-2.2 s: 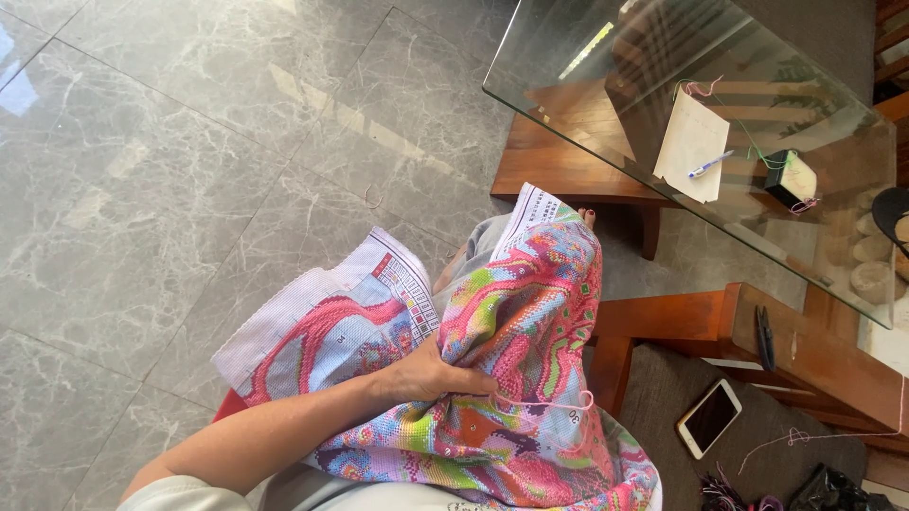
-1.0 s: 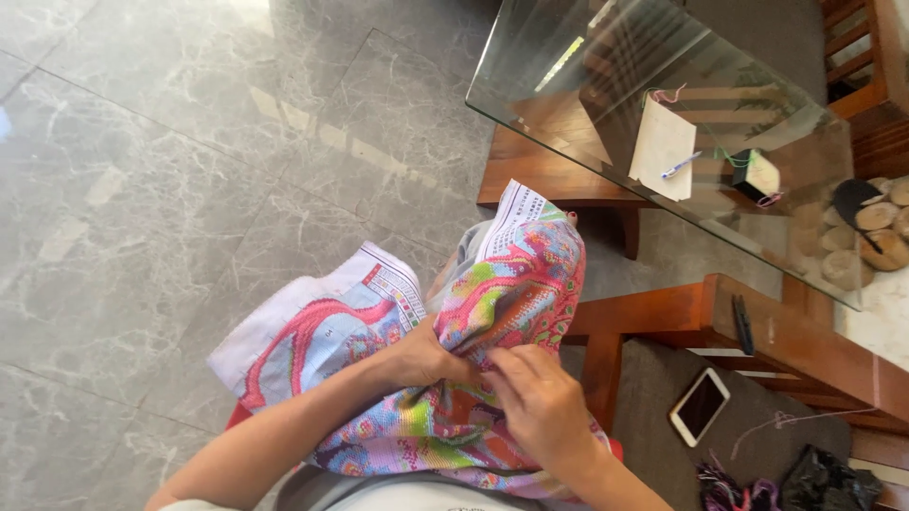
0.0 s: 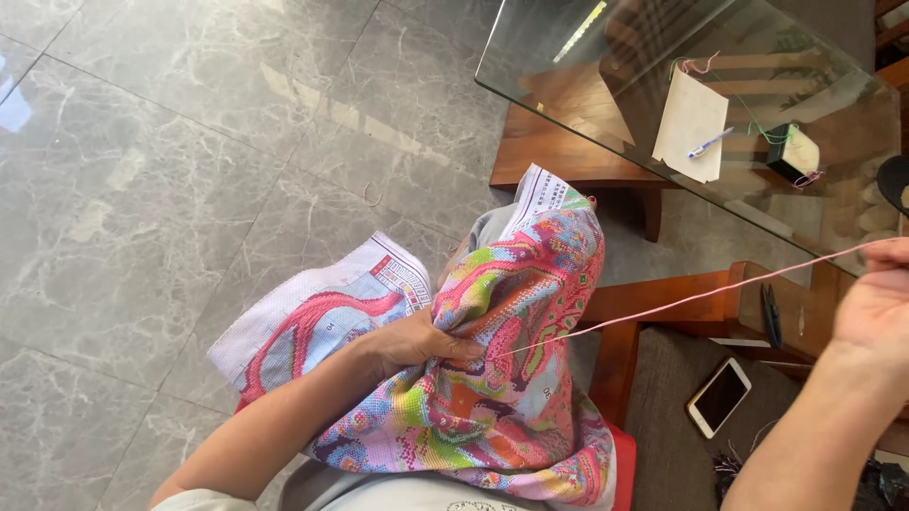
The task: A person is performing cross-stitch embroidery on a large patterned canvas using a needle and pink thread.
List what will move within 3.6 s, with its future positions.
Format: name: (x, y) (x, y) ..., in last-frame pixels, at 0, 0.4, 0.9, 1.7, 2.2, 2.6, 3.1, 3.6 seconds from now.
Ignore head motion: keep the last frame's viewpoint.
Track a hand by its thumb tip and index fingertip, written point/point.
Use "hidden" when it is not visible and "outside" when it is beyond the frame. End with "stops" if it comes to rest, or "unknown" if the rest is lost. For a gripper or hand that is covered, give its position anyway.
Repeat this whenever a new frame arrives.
needle with pink thread: (531, 331) (514, 343) (506, 354) (503, 354) (501, 353) (501, 360) stops
left hand: (481, 357)/(505, 321) (486, 352)/(502, 325) (489, 366)/(508, 338) (488, 368)/(507, 341) (487, 367)/(502, 343) (489, 366)/(497, 346) (493, 362)/(502, 338) (491, 370)/(509, 341)

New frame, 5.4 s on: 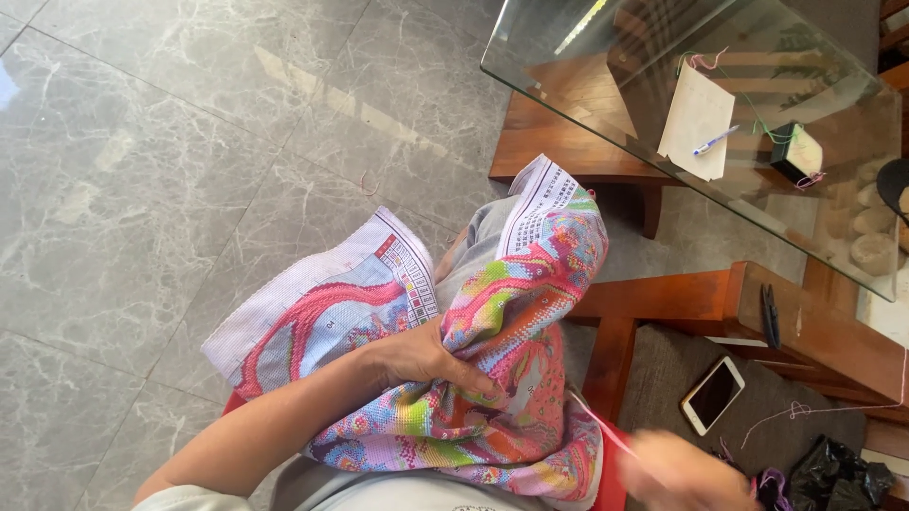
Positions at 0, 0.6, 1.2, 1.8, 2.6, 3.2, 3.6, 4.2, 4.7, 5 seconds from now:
needle with pink thread: (599, 423) (503, 375) (501, 375) (498, 376) (498, 376) (497, 378) (496, 377) (495, 379) (494, 377) (486, 387)
left hand: (492, 397)/(518, 345) (487, 392)/(498, 367) (487, 393)/(500, 363) (487, 396)/(498, 362) (482, 381)/(495, 360) (482, 385)/(499, 367) (481, 382)/(492, 367) (483, 378)/(492, 367) (485, 379)/(504, 353) (479, 396)/(502, 364)
right hand: (625, 448)/(601, 470) (512, 389)/(505, 375) (521, 387)/(504, 373) (521, 382)/(502, 371) (506, 375)/(495, 371) (508, 378)/(495, 374) (504, 376)/(495, 376) (503, 373)/(497, 373) (508, 379)/(503, 371) (504, 389)/(492, 382)

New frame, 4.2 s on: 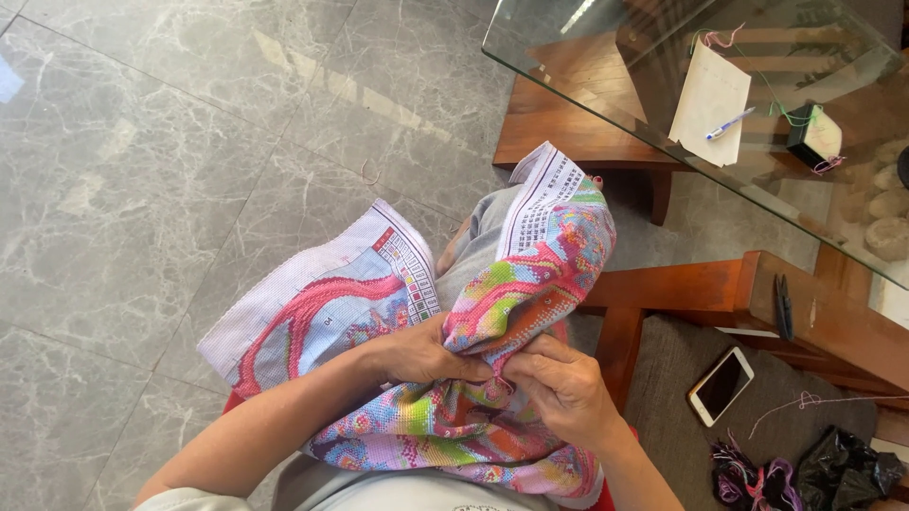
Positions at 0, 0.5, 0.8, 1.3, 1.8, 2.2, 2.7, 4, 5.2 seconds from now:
colorful cross-stitch canvas: (450, 346) (448, 349) (451, 354) (450, 350) (451, 346) (449, 348) (467, 355) (435, 359) (412, 388)
needle with pink thread: (503, 376) (502, 374) (493, 384) (486, 398) (489, 382) (502, 403) (523, 408) hidden hidden
left hand: (491, 375)/(499, 363) (492, 376)/(512, 349) (487, 395)/(510, 361) (484, 394)/(502, 364) (485, 391)/(498, 369) (493, 393)/(502, 372) (516, 411)/(503, 392) (402, 233)/(410, 237) (389, 377)/(378, 351)
right hand: (511, 370)/(504, 369) (516, 376)/(510, 368) (512, 386)/(499, 379) (500, 415)/(501, 406) (510, 388)/(495, 385) (506, 443)/(513, 437) (537, 420)/(538, 417) (495, 378)/(499, 374) (479, 382)/(480, 383)

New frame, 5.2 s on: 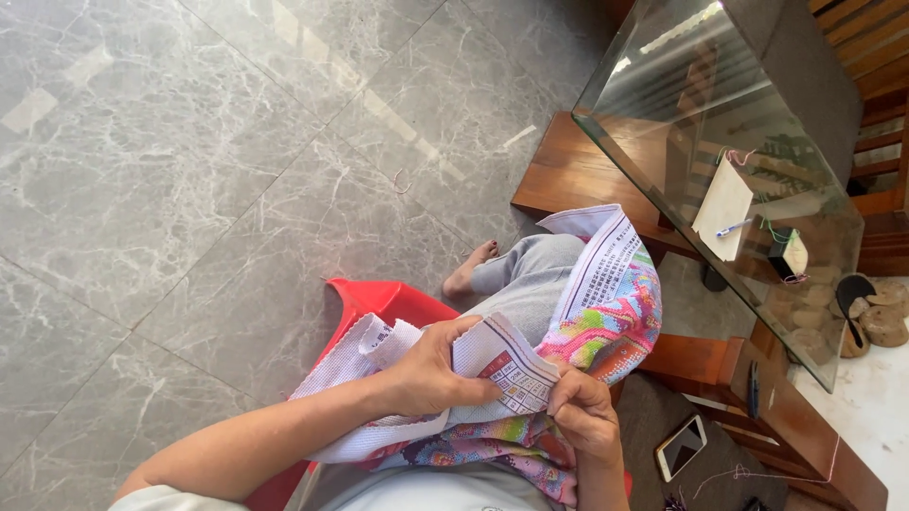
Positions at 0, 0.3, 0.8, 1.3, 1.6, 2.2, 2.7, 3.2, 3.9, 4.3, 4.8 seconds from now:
colorful cross-stitch canvas: (504, 405) (505, 407) (494, 400) (489, 392) (490, 389) (459, 359) (466, 343) (480, 322) stops
left hand: (500, 391)/(492, 366) (501, 391)/(489, 367) (463, 342)/(467, 308) (431, 314)/(434, 280) (424, 308)/(426, 284) (283, 274)/(281, 249) (281, 240)/(242, 154) (480, 226)/(446, 263) (423, 233)/(437, 225) (444, 228)/(452, 235) (500, 247)/(503, 229)
right hand: (559, 410)/(554, 410) (560, 410)/(552, 411) (518, 402)/(519, 408) (513, 407)/(512, 414) (513, 409)/(512, 416) (510, 410)/(506, 407) (500, 391)/(493, 390) (510, 368)/(502, 364) (516, 340)/(508, 331) stops

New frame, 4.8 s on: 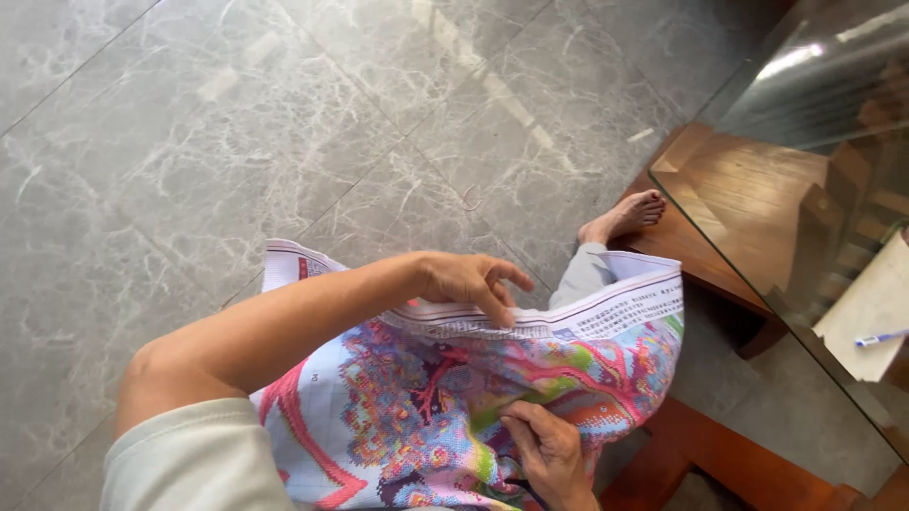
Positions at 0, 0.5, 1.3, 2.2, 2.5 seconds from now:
colorful cross-stitch canvas: (469, 395) (477, 375) (476, 379) (465, 370) (460, 375)
left hand: (507, 322)/(530, 289) (536, 292)/(571, 272) (529, 282)/(558, 262) (372, 264)/(364, 270) (359, 271)/(351, 275)
right hand: (506, 419)/(506, 415) (506, 416)/(505, 412) (508, 416)/(508, 412) (520, 408)/(515, 404) (522, 404)/(517, 402)

